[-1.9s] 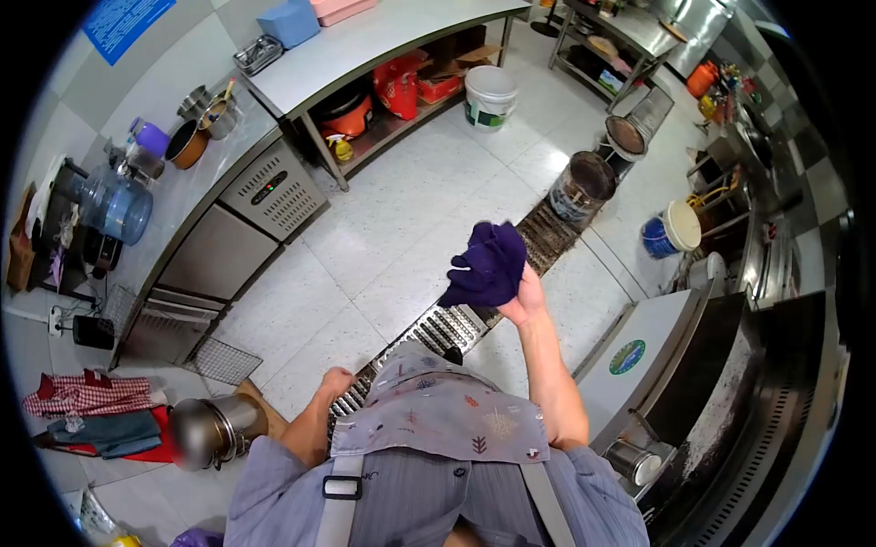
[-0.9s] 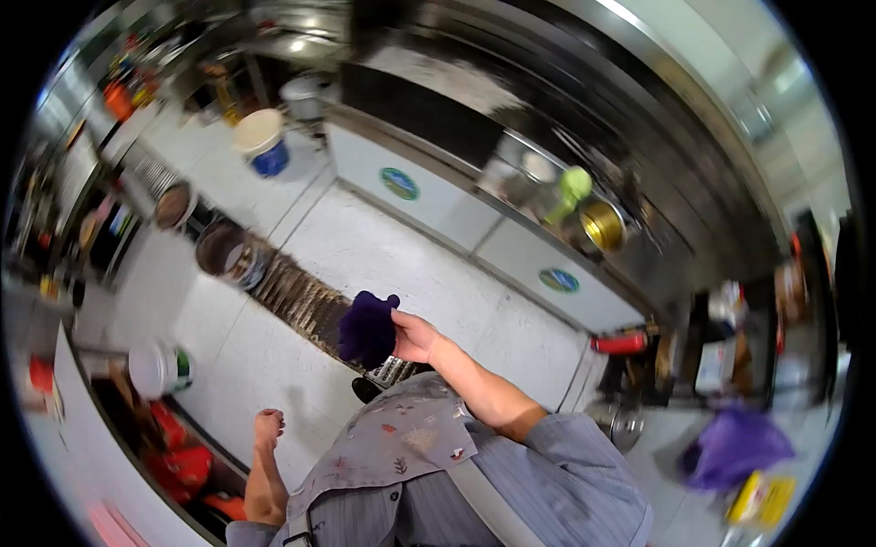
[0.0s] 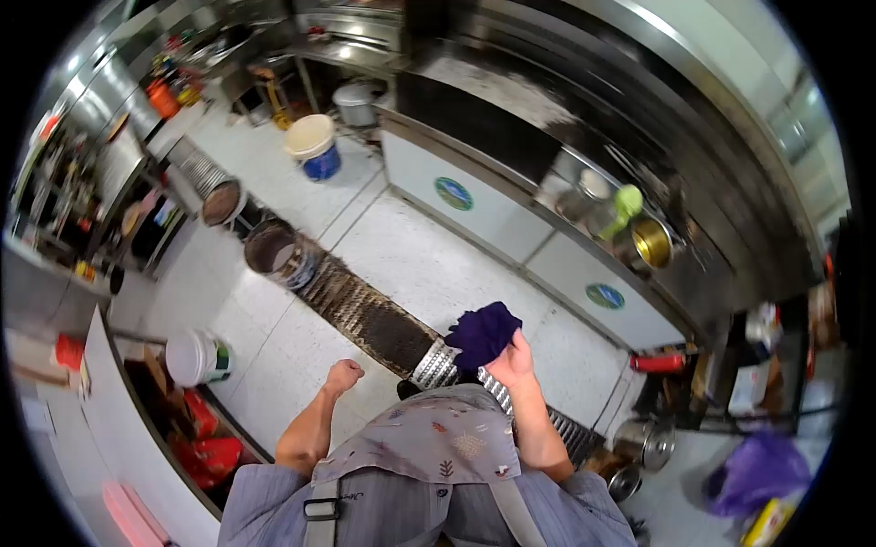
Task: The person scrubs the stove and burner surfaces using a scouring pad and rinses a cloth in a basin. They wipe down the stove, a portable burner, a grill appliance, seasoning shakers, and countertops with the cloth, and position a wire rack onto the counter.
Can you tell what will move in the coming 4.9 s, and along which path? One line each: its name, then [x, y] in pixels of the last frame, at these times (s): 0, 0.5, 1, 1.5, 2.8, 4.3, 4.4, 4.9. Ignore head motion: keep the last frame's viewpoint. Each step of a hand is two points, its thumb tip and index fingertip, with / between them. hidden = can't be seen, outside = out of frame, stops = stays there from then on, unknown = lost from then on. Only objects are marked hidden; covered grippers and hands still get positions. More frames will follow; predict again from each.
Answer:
dark purple cloth: [482, 335] [389, 278] [341, 227] [422, 306] [567, 526] outside outside outside
left hand: [362, 373]/[358, 374] [325, 390]/[327, 394] [328, 216]/[352, 215] [428, 292]/[440, 298] [586, 519]/[577, 530] outside outside outside
right hand: [518, 322]/[485, 310] [410, 256]/[384, 259] [347, 252]/[348, 247] [436, 381]/[451, 369] outside outside outside outside

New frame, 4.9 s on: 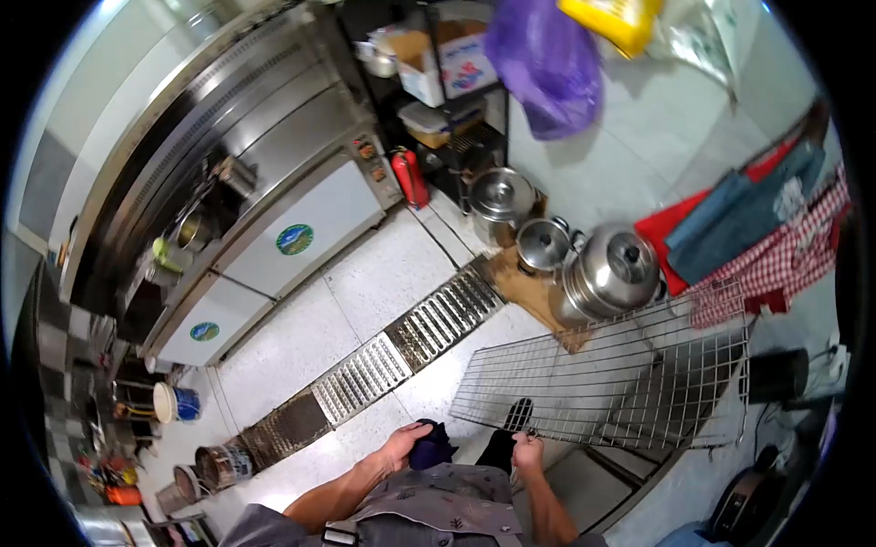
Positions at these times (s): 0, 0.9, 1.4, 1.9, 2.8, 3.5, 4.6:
dark purple cloth: [431, 446] [259, 402] [197, 295] [185, 285] [187, 281] [183, 343] [159, 451]
wire grill rack with handle: [616, 376] [82, 173] [106, 124] [117, 120] [106, 135] [106, 135] hidden
left hand: [430, 426]/[437, 428] [244, 394]/[251, 389] [185, 295]/[190, 289] [175, 285]/[178, 281] [179, 281]/[182, 277] [173, 346]/[176, 341] [157, 460]/[155, 452]
right hand: [517, 434]/[514, 441] [106, 177]/[107, 186] [118, 131]/[119, 134] [124, 123]/[125, 125] [126, 137]/[124, 147] [210, 301]/[212, 299] [154, 417]/[156, 419]

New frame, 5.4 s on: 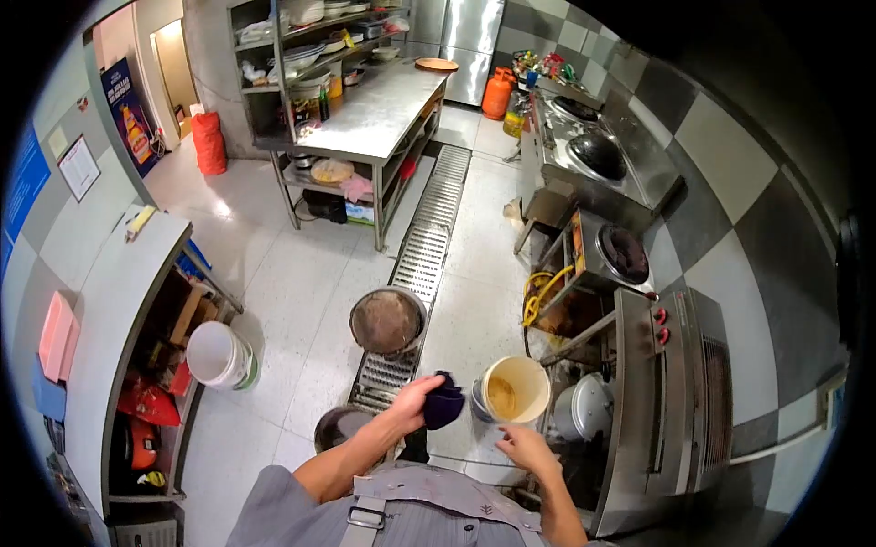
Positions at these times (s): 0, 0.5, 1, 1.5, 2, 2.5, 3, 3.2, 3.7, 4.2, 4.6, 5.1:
dark purple cloth: [442, 402] [510, 270] [520, 166] [560, 161] [548, 151] [570, 159] [560, 150] [563, 130] [561, 154] [552, 132] [566, 132] [621, 175]
left hand: [441, 379]/[450, 381] [510, 258]/[513, 262] [519, 161]/[517, 163] [546, 144]/[543, 149] [522, 124]/[522, 127] [525, 130]/[524, 133] [531, 132]/[531, 136] [534, 130]/[534, 133] [528, 121]/[527, 124] [514, 112]/[514, 114] [528, 116]/[527, 118] [536, 122]/[535, 124]
right hand: [499, 444]/[502, 429] [514, 280]/[523, 255] [520, 174]/[518, 162] [565, 160]/[566, 159] [547, 155]/[545, 151] [567, 162]/[566, 161] [559, 149]/[556, 149] [566, 131]/[564, 131] [559, 155]/[562, 153] [553, 131]/[556, 132] [570, 133]/[572, 133] [625, 175]/[627, 174]

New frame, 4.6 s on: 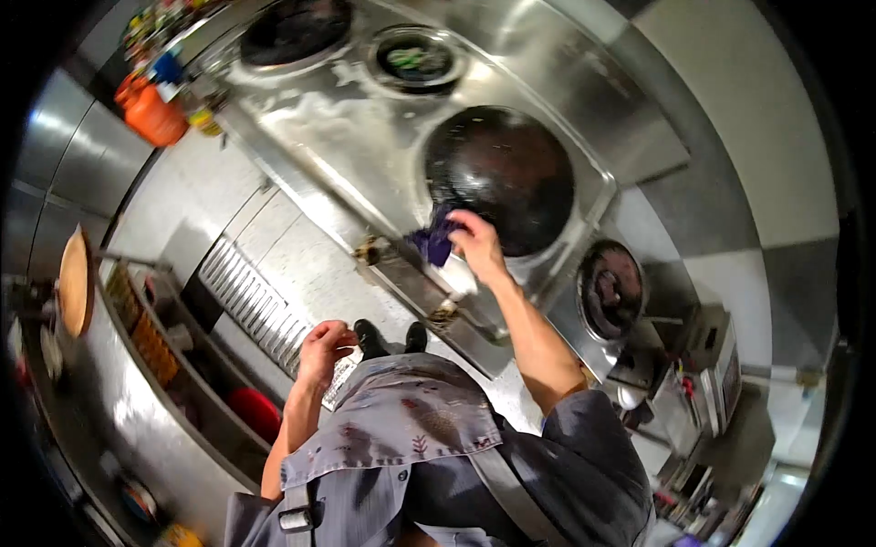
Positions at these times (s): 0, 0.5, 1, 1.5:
dark purple cloth: [438, 235] [592, 216] [579, 211] [536, 271]
left hand: [341, 324]/[345, 326] [389, 335]/[389, 339] [409, 328]/[408, 332] [374, 307]/[376, 313]
right hand: [454, 236]/[450, 220] [601, 216]/[598, 201] [571, 237]/[574, 221] [513, 282]/[518, 268]

